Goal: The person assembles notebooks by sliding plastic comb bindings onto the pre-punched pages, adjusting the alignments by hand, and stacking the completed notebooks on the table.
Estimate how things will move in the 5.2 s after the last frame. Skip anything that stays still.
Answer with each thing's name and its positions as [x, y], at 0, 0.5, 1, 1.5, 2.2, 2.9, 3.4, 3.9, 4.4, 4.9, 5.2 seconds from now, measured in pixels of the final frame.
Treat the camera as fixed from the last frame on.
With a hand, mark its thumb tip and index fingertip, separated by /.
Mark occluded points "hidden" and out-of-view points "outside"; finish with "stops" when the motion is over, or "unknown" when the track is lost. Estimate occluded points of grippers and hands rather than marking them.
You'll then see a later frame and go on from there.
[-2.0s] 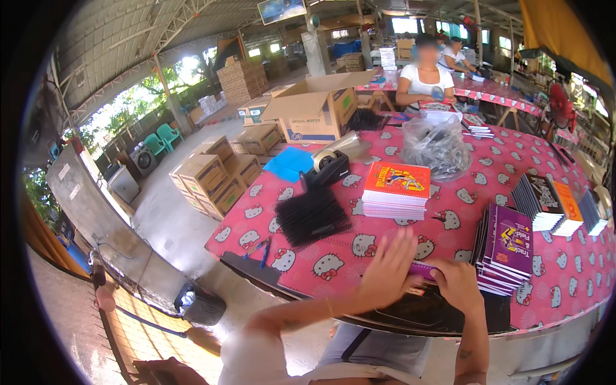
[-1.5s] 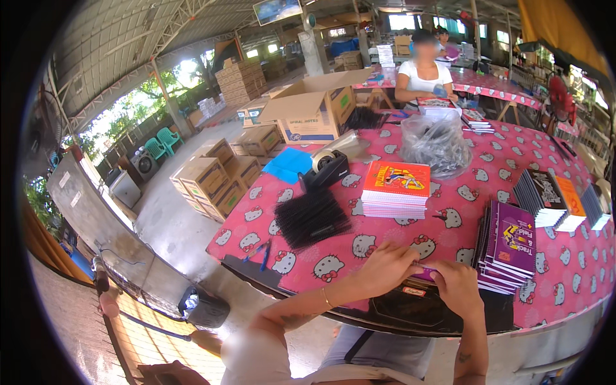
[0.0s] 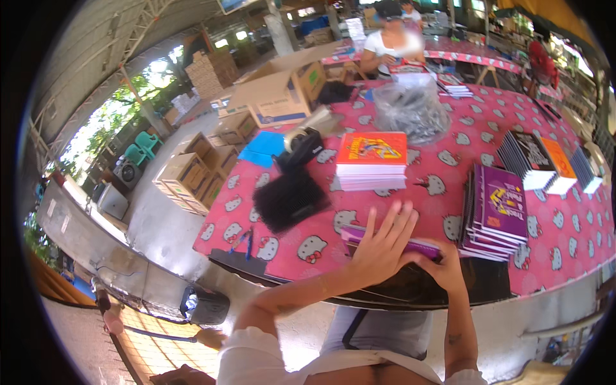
purple spiral notebook: [390, 244] [383, 242] [377, 241] [379, 241] [376, 243] [506, 203] [494, 196] [489, 216] [488, 262] [468, 289] [471, 282]
stack of purple notebooks: [495, 214] [495, 214] [495, 214] [495, 214] [495, 214] [497, 223] [486, 218] [482, 231] [491, 256] [494, 270] [494, 267]
black plastic binding coil: [348, 227] [379, 235] [375, 234] [377, 233] [369, 238] hidden hidden hidden hidden hidden hidden
left hand: [415, 255]/[407, 211] [416, 252]/[403, 207] [415, 278]/[409, 234] [417, 273]/[415, 236] [403, 255]/[394, 244] [469, 216]/[488, 212] [476, 193]/[476, 196] [466, 205]/[471, 210] [463, 226]/[471, 231] [472, 194]/[496, 220] [472, 198]/[491, 222]
right hand: [418, 254]/[417, 246] [414, 253]/[413, 243] [410, 251]/[412, 246] [411, 253]/[415, 250] [410, 244]/[419, 241] [534, 204]/[518, 210] [514, 194]/[501, 200] [506, 225]/[510, 215] [487, 293]/[535, 266] [461, 306]/[524, 293] [455, 300]/[526, 294]

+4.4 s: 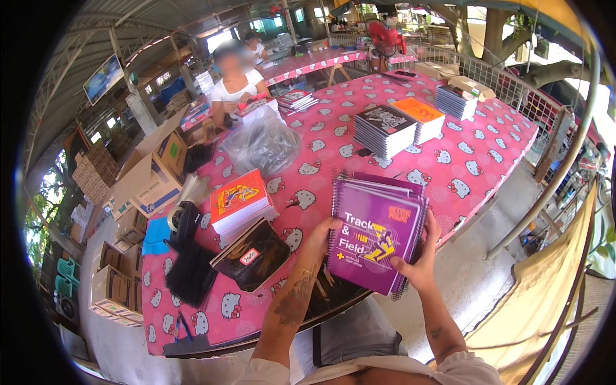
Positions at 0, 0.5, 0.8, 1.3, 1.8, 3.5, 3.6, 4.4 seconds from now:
purple spiral notebook: [372, 237] [365, 268] [363, 262] [357, 264] hidden [344, 189] stops
stack of purple notebooks: [378, 229] [387, 238] [384, 236] [380, 235] [372, 223] [350, 203] stops
left hand: [338, 220]/[353, 218] [327, 190]/[367, 197] [332, 193]/[365, 202] [332, 171]/[356, 171] [419, 280]/[420, 224] [328, 196]/[329, 192] [328, 195]/[329, 191] [257, 251]/[246, 238]
right hand: [392, 260]/[430, 210] [380, 283]/[432, 237] [368, 282]/[432, 237] [369, 285]/[432, 240] [368, 281]/[431, 239] [354, 171]/[352, 180] [354, 171]/[353, 180] [293, 238]/[285, 210]

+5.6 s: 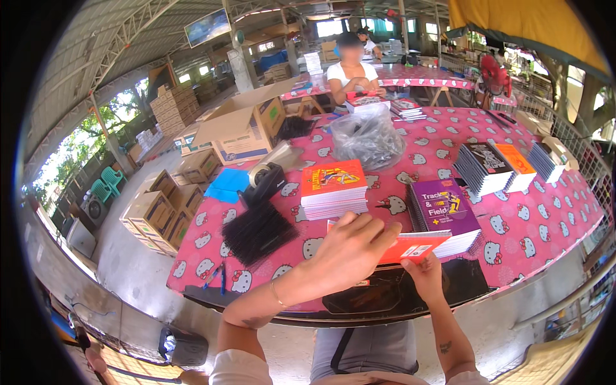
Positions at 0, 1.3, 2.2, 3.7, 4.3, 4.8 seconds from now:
orange volleyball notebook: [399, 248] [386, 266] stops
left hand: [383, 245]/[396, 225] [284, 241]/[282, 236] [325, 267]/[324, 266] [332, 277]/[333, 264] [331, 273]/[331, 264] [340, 269]/[338, 261]
right hand: [404, 262]/[407, 250] [402, 276]/[416, 257] [351, 266]/[348, 261] [342, 268]/[344, 263] [342, 269]/[341, 266] [362, 269]/[360, 264]

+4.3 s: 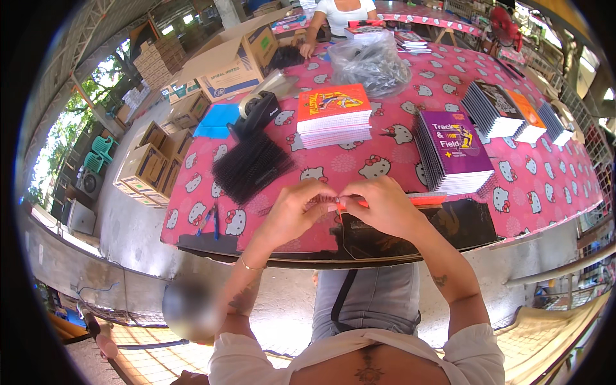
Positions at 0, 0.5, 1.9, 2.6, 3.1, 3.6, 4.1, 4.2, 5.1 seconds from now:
orange volleyball notebook: [395, 202] [392, 202] [390, 202] [394, 202] [380, 202] [372, 204] [359, 201] stops
black plastic binding coil: [310, 203] [309, 202] [344, 199] [345, 194] [331, 195] [360, 196] [353, 197] stops
left hand: [332, 207]/[332, 196] [342, 203]/[340, 192] [382, 238]/[362, 198] [378, 215]/[373, 194] [386, 221]/[365, 177] [395, 226]/[379, 182] [398, 232]/[384, 186] [398, 237]/[384, 193] [392, 210]/[391, 198]
right hand: [345, 202]/[344, 198] [368, 202]/[365, 196] [383, 212]/[378, 192] [407, 213]/[409, 194] [392, 212]/[393, 202] [397, 214]/[394, 201] [388, 216]/[385, 200] [389, 215]/[387, 200] [398, 209]/[404, 201]

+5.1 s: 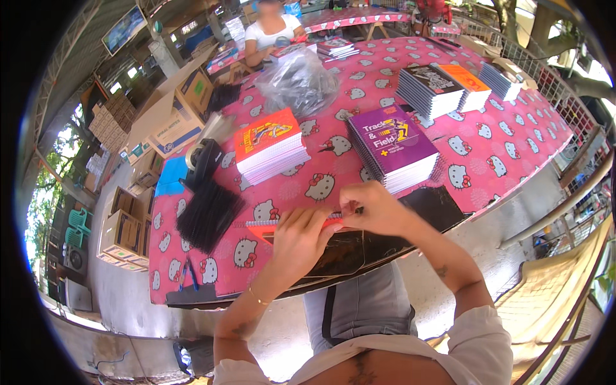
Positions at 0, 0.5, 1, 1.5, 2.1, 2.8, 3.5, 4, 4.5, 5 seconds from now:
orange volleyball notebook: [296, 228] [387, 129] [388, 135] [390, 132] [388, 136] [388, 136] [391, 133] stops
orange volleyball notebook: [268, 134] [268, 134] [268, 134] [263, 133] [337, 202] [315, 230] [324, 216] [329, 213] [331, 213] [336, 216]
black plastic binding coil: [295, 220] [418, 111] hidden hidden hidden hidden hidden hidden hidden hidden
black plastic binding coil: hidden hidden hidden hidden hidden hidden hidden [241, 243] [256, 239] [259, 238]
left hand: [337, 226]/[331, 216] [375, 103]/[379, 65] [364, 103]/[360, 91] [262, 155]/[264, 146] [306, 198]/[320, 178] [271, 248]/[252, 226] [228, 219]/[226, 211] [253, 236]/[250, 225] [263, 238]/[258, 228] [266, 234]/[263, 227]
right hand: [343, 223]/[346, 214] [410, 158]/[417, 110] [392, 153]/[400, 126] [377, 176]/[377, 149] [355, 223]/[358, 206] [338, 237]/[349, 205] [398, 162]/[400, 144] [281, 224]/[279, 219] [279, 224]/[280, 221] [282, 228]/[282, 224]

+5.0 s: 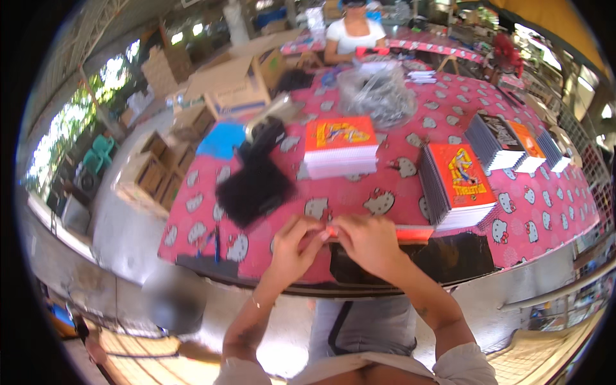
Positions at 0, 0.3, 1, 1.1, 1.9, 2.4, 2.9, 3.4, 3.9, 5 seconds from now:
orange volleyball notebook: [383, 233] [365, 233] [358, 231] [363, 230] [357, 234] [356, 235] [380, 237] [379, 234] [370, 232] [340, 235]
black plastic binding coil: [310, 235] [299, 228] [307, 224] [315, 221] [344, 224] [347, 225] [314, 233] [344, 226] [362, 229] [352, 227]
left hand: [317, 232]/[318, 225] [313, 234]/[315, 219] [322, 232]/[317, 212] [338, 236]/[321, 204] [357, 245]/[330, 208] [365, 242]/[340, 204] [375, 262]/[364, 227] [382, 250]/[366, 211] [397, 255]/[382, 213] [403, 267]/[390, 225]
right hand: [337, 231]/[339, 228] [324, 235]/[330, 227] [351, 236]/[347, 225] [351, 235]/[347, 224] [371, 248]/[364, 228] [369, 246]/[367, 229] [407, 244]/[417, 210] [390, 240]/[391, 231] [391, 243]/[394, 234] [388, 246]/[384, 227]

